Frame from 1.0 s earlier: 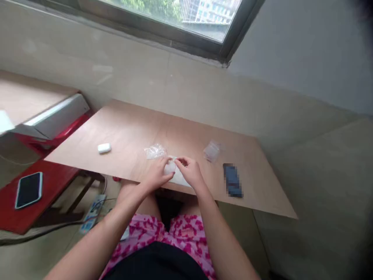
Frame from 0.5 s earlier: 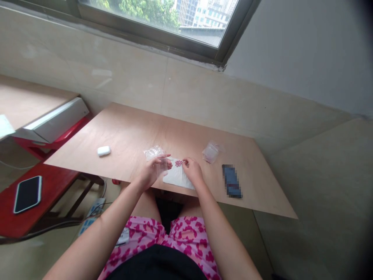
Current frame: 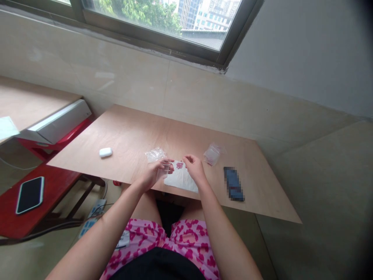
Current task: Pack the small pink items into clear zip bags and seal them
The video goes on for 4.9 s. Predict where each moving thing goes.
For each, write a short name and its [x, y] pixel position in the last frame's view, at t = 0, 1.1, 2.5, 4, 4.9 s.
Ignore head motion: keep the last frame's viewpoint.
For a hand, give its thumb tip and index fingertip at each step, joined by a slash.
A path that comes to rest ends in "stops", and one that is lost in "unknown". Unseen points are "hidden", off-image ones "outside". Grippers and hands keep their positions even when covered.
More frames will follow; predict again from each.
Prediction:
right hand: [183, 158]/[182, 160] [189, 158]/[185, 155] [184, 169]/[183, 170] [185, 169]/[183, 164] [182, 171]/[179, 170]

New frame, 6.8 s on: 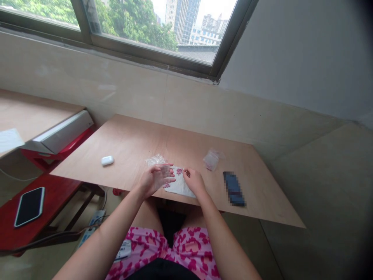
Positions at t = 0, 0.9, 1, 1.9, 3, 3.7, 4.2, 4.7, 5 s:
small clear zip bag: [162, 175] [161, 176] [161, 177] [163, 177] [185, 198] [185, 199] [180, 197] [180, 192] [182, 197]
left hand: [161, 171]/[171, 166] [161, 171]/[172, 166] [161, 171]/[172, 166] [164, 167]/[174, 167] [188, 196]/[186, 198] [188, 198]/[184, 202] [182, 194]/[179, 196] [179, 187]/[177, 191] [181, 191]/[180, 194]
right hand: [184, 173]/[182, 174] [182, 177]/[181, 178] [182, 177]/[181, 179] [182, 175]/[182, 177] [191, 197]/[192, 201] [191, 200]/[189, 201] [188, 199]/[189, 201] [191, 195]/[191, 198] [189, 199]/[189, 198]

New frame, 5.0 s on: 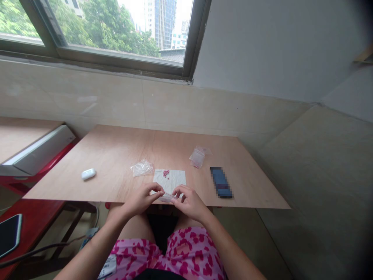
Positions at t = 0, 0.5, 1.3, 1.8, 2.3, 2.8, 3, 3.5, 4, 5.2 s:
small clear zip bag: [167, 198] [169, 197] [191, 161] stops
small clear zip bag: hidden hidden hidden hidden [145, 166] [160, 179] [167, 195] [166, 203] [166, 202] [164, 209]
left hand: [164, 193]/[163, 196] [165, 189]/[164, 193] [159, 181]/[158, 176] [137, 168]/[137, 165] [147, 168]/[143, 161] [159, 184]/[159, 172] [166, 202]/[169, 187] [171, 213]/[172, 192] [169, 211]/[172, 195] [169, 220]/[167, 219]
right hand: [173, 199]/[172, 199] [170, 195]/[179, 205] [192, 162]/[193, 158] [196, 183]/[195, 177] [189, 189]/[186, 186] [181, 192]/[177, 190] [174, 200]/[169, 194] [172, 203]/[169, 208] [167, 206]/[164, 202] [164, 221]/[161, 214]

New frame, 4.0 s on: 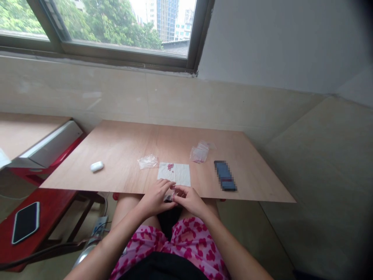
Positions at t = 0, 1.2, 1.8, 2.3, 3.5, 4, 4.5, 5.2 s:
small clear zip bag: [171, 194] [169, 200] [165, 195] [157, 175] [158, 170] [154, 169] [150, 168] [148, 170]
left hand: [174, 202]/[177, 187] [174, 210]/[172, 210] [171, 202]/[171, 199] [161, 179]/[158, 170] [161, 174]/[159, 166] [158, 169]/[158, 165] [150, 163]/[157, 163] [147, 164]/[156, 163]
right hand: [172, 198]/[169, 194] [170, 211]/[166, 205] [181, 178]/[179, 180] [173, 170]/[173, 173] [169, 165]/[168, 168] [175, 167]/[174, 168] [172, 167]/[171, 169] [177, 159]/[175, 160]

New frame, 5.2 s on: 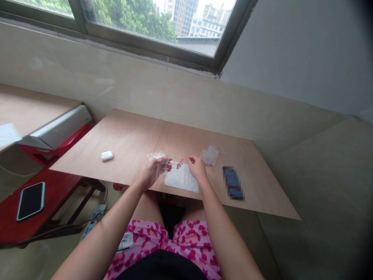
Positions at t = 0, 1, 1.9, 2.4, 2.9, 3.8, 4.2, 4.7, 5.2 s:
right hand: [188, 160]/[185, 160] [174, 155]/[173, 157] [183, 164]/[182, 165] [177, 156]/[175, 158] [183, 163]/[179, 163] [173, 158]/[172, 160] [184, 164]/[182, 163] [183, 168]/[181, 168] [179, 168]/[178, 169]

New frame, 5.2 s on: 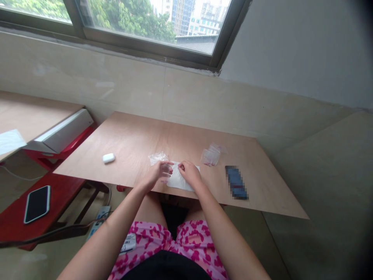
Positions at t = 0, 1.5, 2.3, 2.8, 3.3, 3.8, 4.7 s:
small clear zip bag: [165, 172] [188, 192] [189, 195] [190, 196] [191, 197] [188, 196] [189, 193]
left hand: [165, 162]/[173, 165] [192, 193]/[192, 194] [189, 194]/[188, 197] [190, 192]/[188, 195] [191, 194]/[187, 196] [190, 192]/[183, 194] [187, 186]/[185, 189]
right hand: [180, 168]/[179, 169] [194, 191]/[193, 194] [194, 195]/[194, 198] [195, 194]/[194, 196] [195, 195]/[195, 199] [195, 197]/[198, 202] [199, 193]/[201, 199]

